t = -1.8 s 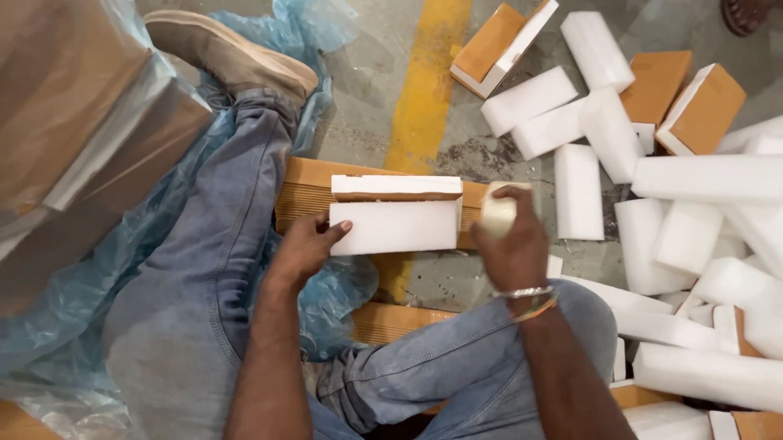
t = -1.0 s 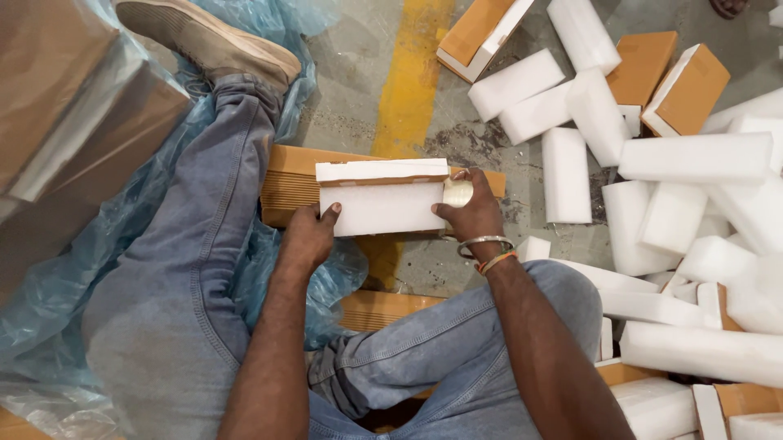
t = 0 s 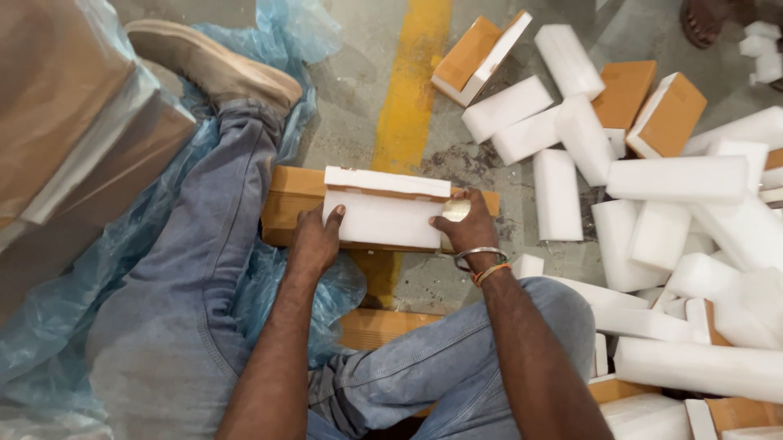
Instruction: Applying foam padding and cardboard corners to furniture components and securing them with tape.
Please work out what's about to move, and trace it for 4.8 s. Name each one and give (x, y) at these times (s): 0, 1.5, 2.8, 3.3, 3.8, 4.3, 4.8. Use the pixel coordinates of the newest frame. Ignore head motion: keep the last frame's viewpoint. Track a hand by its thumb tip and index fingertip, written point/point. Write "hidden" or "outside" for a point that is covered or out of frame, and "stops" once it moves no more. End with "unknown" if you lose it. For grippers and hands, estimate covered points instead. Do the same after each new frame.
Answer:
roll of clear tape: (458, 209) (487, 197) (489, 240) (470, 234) (459, 220) hidden hidden
left hand: (340, 208)/(331, 205) (328, 194)/(316, 199) (258, 199)/(266, 207) (289, 206)/(257, 205) (304, 202)/(273, 206) (322, 204)/(285, 210) (322, 207)/(320, 206)
right hand: (432, 221)/(457, 199) (498, 174)/(497, 160) (486, 211)/(477, 201) (474, 210)/(470, 213) (449, 206)/(468, 204) (445, 206)/(449, 196) (446, 205)/(449, 174)

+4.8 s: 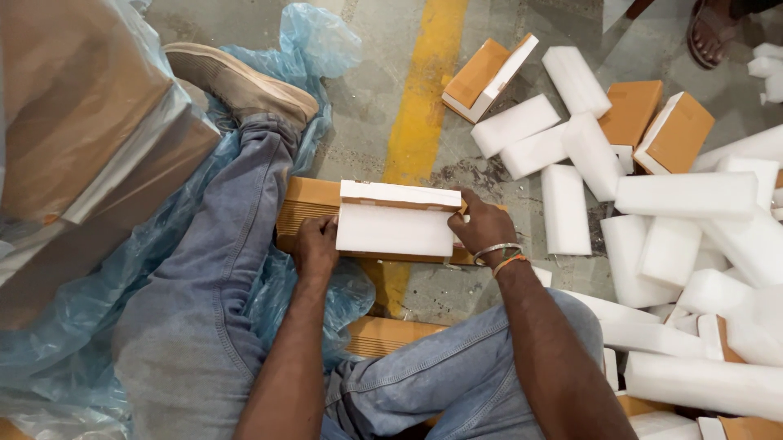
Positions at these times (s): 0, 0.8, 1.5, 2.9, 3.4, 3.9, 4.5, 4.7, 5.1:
cardboard corner with white foam padding: (398, 221) (411, 211) (403, 226) (399, 232) (404, 220) (416, 209) (372, 182) (373, 193) (363, 191)
roll of clear tape: hidden hidden hidden hidden hidden (459, 262) (416, 211) (415, 211) (396, 261)
left hand: (337, 218)/(334, 218) (338, 205)/(370, 222) (372, 216)/(363, 222) (367, 224)/(363, 214) (366, 213)/(365, 214) (417, 256)/(386, 204) (389, 220)/(351, 198) (383, 214)/(349, 198) (371, 195)/(351, 204)
right hand: (457, 217)/(459, 187) (470, 208)/(470, 199) (464, 215)/(464, 198) (469, 212)/(468, 210) (476, 198)/(467, 216) (479, 198)/(470, 200) (453, 178)/(434, 176) (448, 179)/(430, 179) (419, 229)/(401, 229)

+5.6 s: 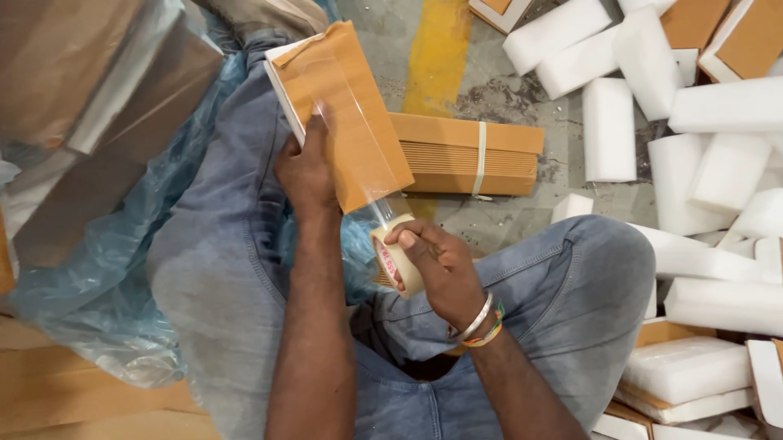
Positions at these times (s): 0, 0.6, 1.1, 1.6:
cardboard corner with white foam padding: (340, 119) (356, 131) (364, 115) (380, 143)
roll of clear tape: (398, 255) (412, 240) (431, 216) (438, 223)
left hand: (320, 108)/(328, 113) (327, 122)/(340, 110) (313, 126)/(356, 109) (319, 140)/(356, 123)
right hand: (404, 235)/(390, 241) (403, 217)/(394, 222) (417, 210)/(410, 209) (427, 212)/(444, 198)

